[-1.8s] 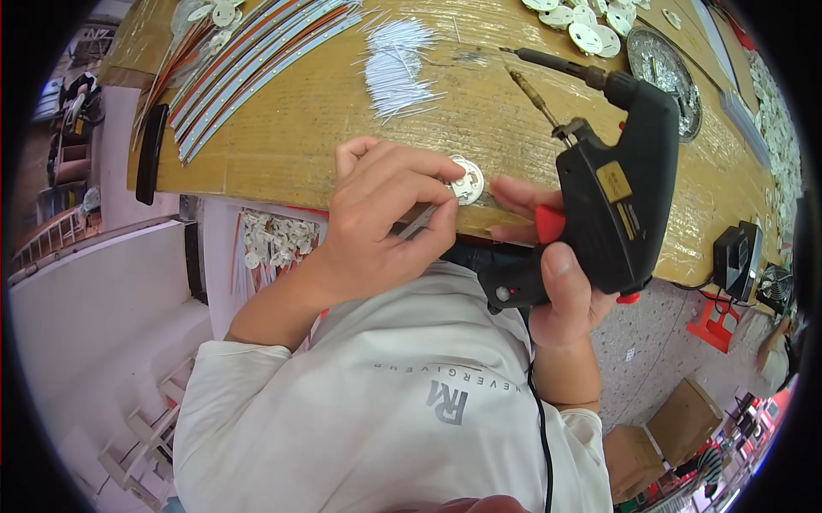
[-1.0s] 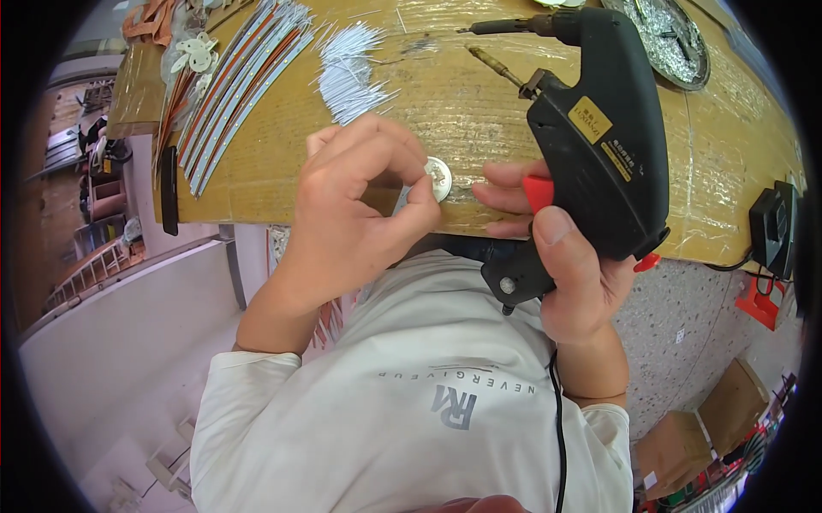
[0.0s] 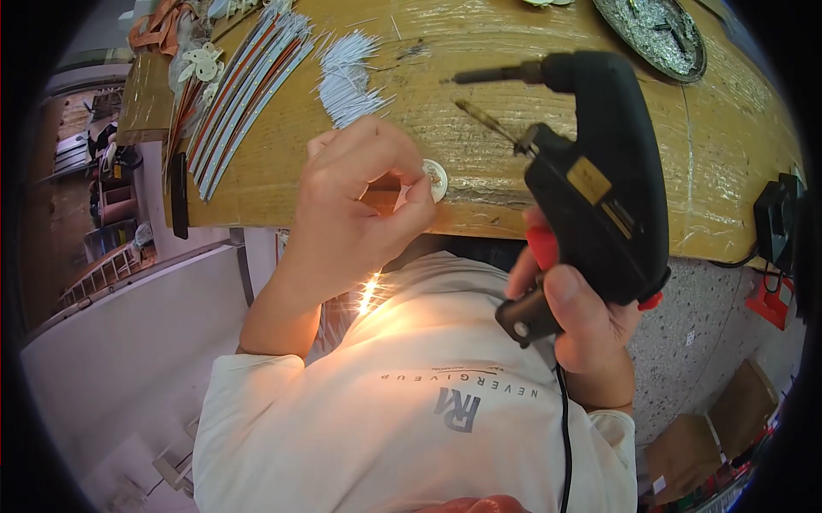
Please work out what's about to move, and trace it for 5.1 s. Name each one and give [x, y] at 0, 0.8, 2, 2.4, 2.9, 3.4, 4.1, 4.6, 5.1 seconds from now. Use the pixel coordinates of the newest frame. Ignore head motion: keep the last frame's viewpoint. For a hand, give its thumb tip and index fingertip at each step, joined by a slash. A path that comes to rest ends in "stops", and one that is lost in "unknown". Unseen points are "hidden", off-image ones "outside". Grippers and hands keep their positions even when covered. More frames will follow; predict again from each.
black soldering gun: [597, 190] [569, 235] [598, 232] [590, 230] [616, 219] [597, 236] [696, 150] [673, 116] [673, 122]
round white plastic socket: [430, 181] [431, 180] [430, 181] [431, 182] [454, 231] [459, 247] [294, 267] [293, 267] hidden
thin LED strip: [369, 292] [371, 289] [371, 290] [371, 290] [391, 255] [385, 266] [284, 321] [297, 309] hidden
left hand: [415, 186]/[411, 183] [414, 189]/[413, 188] [413, 186]/[412, 184] [413, 187]/[414, 184] [436, 235]/[433, 232] [442, 254]/[435, 248] [292, 270]/[290, 267] [304, 275]/[293, 261] outside
right hand: [555, 276]/[541, 209] [550, 306]/[541, 253] [571, 303]/[557, 250] [566, 300]/[553, 252] [528, 300]/[532, 233] [462, 296]/[492, 212] [639, 219]/[607, 140] [636, 172]/[605, 119] [644, 173]/[612, 119]

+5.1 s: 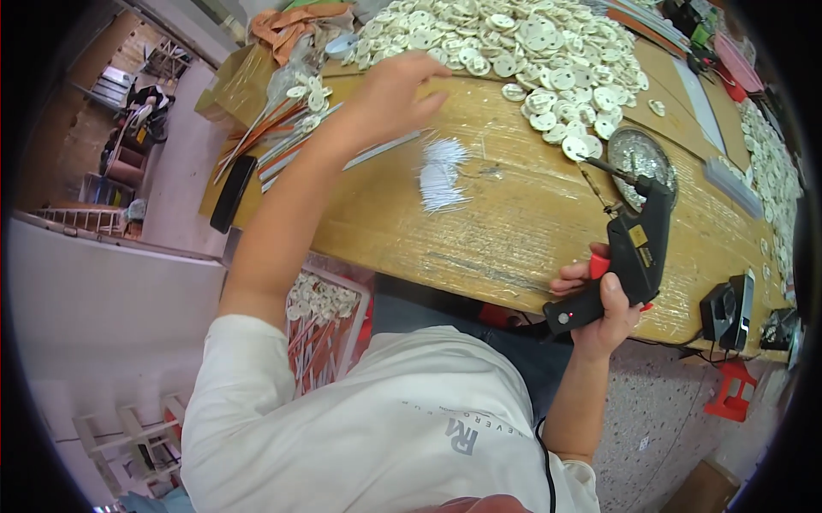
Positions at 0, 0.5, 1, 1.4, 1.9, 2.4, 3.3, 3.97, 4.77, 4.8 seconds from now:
black soldering gun: [638, 244] [627, 247] [627, 251] [627, 250] [633, 250] [576, 297] [553, 304] [562, 304] [582, 279] [576, 276]
round white plastic socket: hidden [483, 79] [465, 251] stops
left hand: [445, 95]/[449, 76] [484, 88]/[493, 70] [461, 250]/[467, 228] [464, 214]/[462, 207] [444, 221]/[451, 212] [451, 245]/[452, 240] [453, 249]/[451, 243] [452, 250]/[452, 242] [444, 255]/[442, 241] [442, 256]/[441, 242]
right hand: [614, 274]/[600, 241] [598, 275]/[590, 244] [594, 284]/[588, 247] [595, 285]/[590, 247] [600, 285]/[593, 249] [539, 338]/[566, 277] [536, 342]/[543, 314] [541, 340]/[544, 325] [544, 321]/[544, 286] [539, 315]/[536, 282]

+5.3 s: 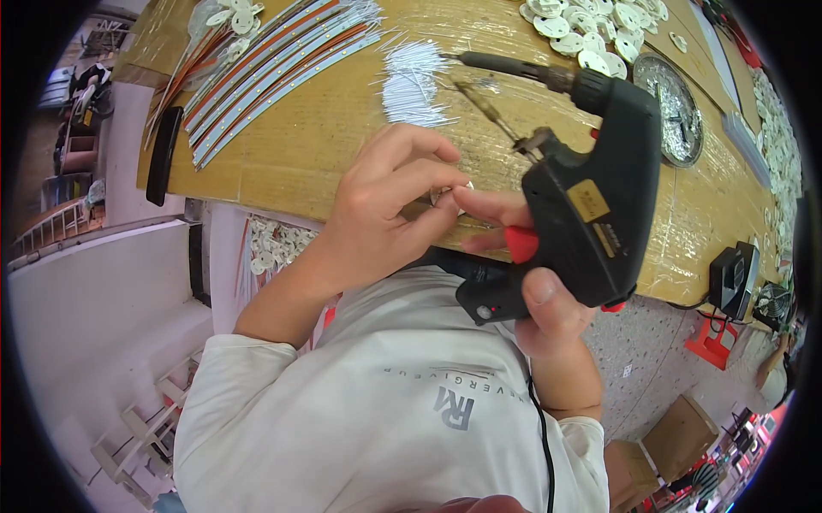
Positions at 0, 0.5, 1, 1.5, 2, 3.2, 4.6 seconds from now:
black soldering gun: [596, 208] [578, 193] [594, 202] [593, 207] [602, 214] [564, 257] [592, 262]
left hand: [456, 196]/[460, 183] [444, 192]/[448, 191] [444, 189]/[443, 186] [446, 190]/[443, 188] [447, 190]/[444, 189] [448, 198]/[450, 193] [452, 201]/[453, 199]
right hand: [541, 270]/[505, 183] [532, 254]/[515, 184] [557, 260]/[533, 192] [558, 267]/[530, 195] [567, 276]/[529, 204] [549, 311]/[535, 274] [567, 319]/[546, 270]

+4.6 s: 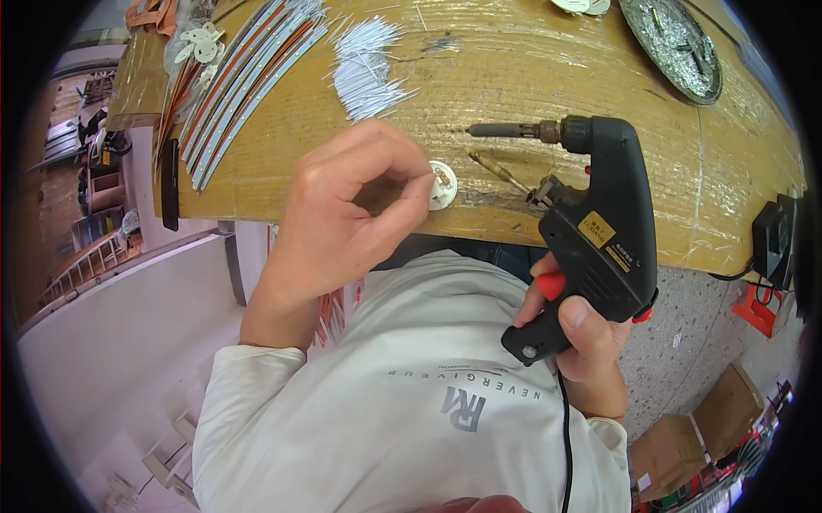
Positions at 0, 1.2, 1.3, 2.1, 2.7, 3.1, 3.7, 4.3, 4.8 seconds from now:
black soldering gun: [604, 233] [597, 158] [634, 159] [644, 161] [611, 191] [602, 184] [619, 250] [569, 281] [563, 288]
thin LED strip: hidden hidden hidden [310, 292] [440, 258] [457, 246] [389, 233] [396, 237] [397, 236]
left hand: [425, 183]/[424, 180] [342, 111]/[341, 101] [304, 73]/[300, 68] [305, 141]/[298, 140] [441, 267]/[445, 242] [457, 267]/[462, 243] [427, 213]/[422, 207] [425, 215]/[421, 216] [424, 213]/[420, 214]
right hand: [572, 308]/[552, 247] [553, 232]/[527, 164] [585, 228]/[556, 159] [602, 223]/[570, 161] [500, 248]/[533, 176] [493, 247]/[516, 174] [569, 310]/[577, 255] [556, 324]/[567, 304] [559, 320]/[555, 298]

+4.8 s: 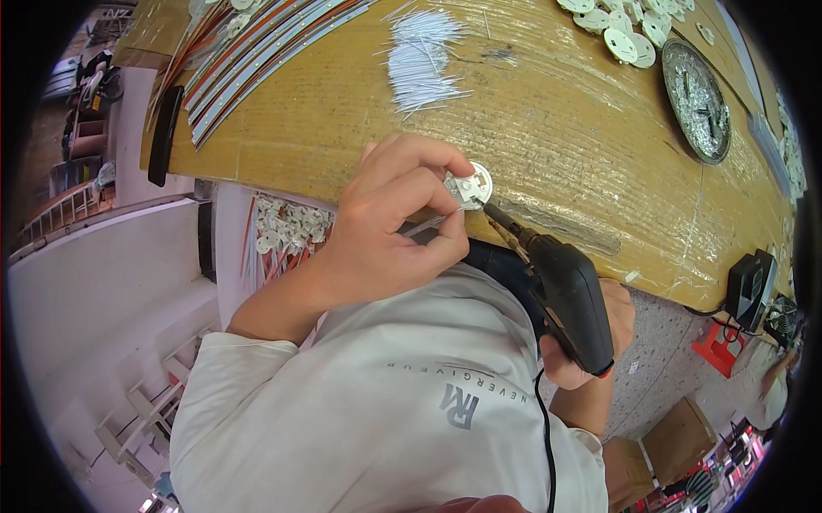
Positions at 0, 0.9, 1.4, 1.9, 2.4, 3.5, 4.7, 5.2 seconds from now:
black soldering gun: [565, 301] [549, 310] [549, 312] [549, 311] [550, 312] [593, 304] [594, 185] [640, 189]
thin LED strip: [419, 228] [420, 228] [420, 228] [420, 228] hidden [421, 228] [422, 227] [392, 266]
right hand: [557, 330]/[559, 310] [555, 331]/[561, 309] [554, 330]/[561, 310] [555, 329]/[562, 311] [555, 331]/[563, 309] [557, 338]/[568, 308] [544, 249]/[533, 187] [589, 248]/[564, 185]

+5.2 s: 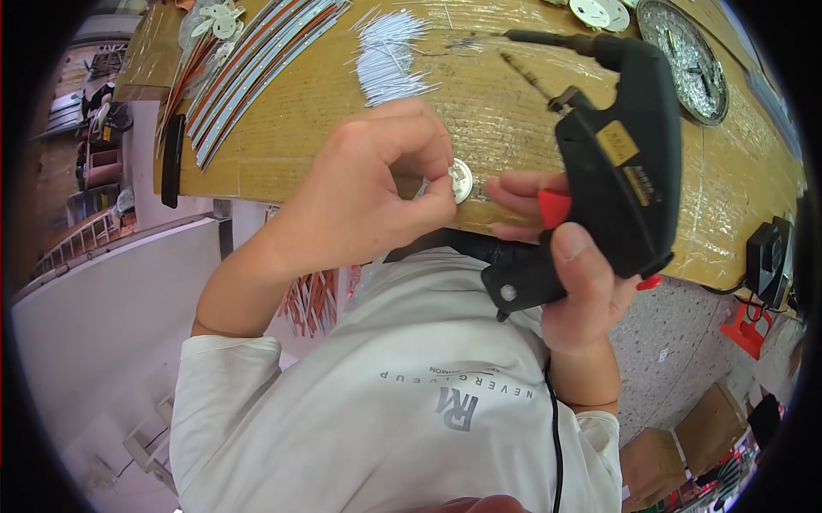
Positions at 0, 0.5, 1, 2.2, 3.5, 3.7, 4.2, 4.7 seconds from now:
black soldering gun: [623, 156] [632, 160] [626, 173] [572, 249] [577, 251] [594, 251] [609, 251] [701, 206]
round white plastic socket: [455, 181] [455, 180] [450, 181] [452, 184] [452, 184] [452, 184] [454, 181] [253, 177]
short white wire: hidden hidden hidden hidden hidden hidden [449, 167] [235, 173]
thin LED strip: [379, 263] [401, 254] [411, 252] [400, 268] [401, 268] [402, 269] [401, 262] [233, 260]
left hand: [441, 184]/[434, 181] [440, 183]/[430, 178] [440, 184]/[430, 178] [439, 188]/[428, 185] [441, 188]/[431, 185] [441, 187]/[431, 184] [443, 184]/[436, 182] [231, 180]/[233, 182]
right hand: [570, 227]/[544, 165] [593, 229]/[564, 164] [590, 254]/[563, 184] [558, 312]/[555, 306] [562, 314]/[555, 300] [572, 318]/[563, 266] [583, 317]/[572, 269] [676, 278]/[643, 220]

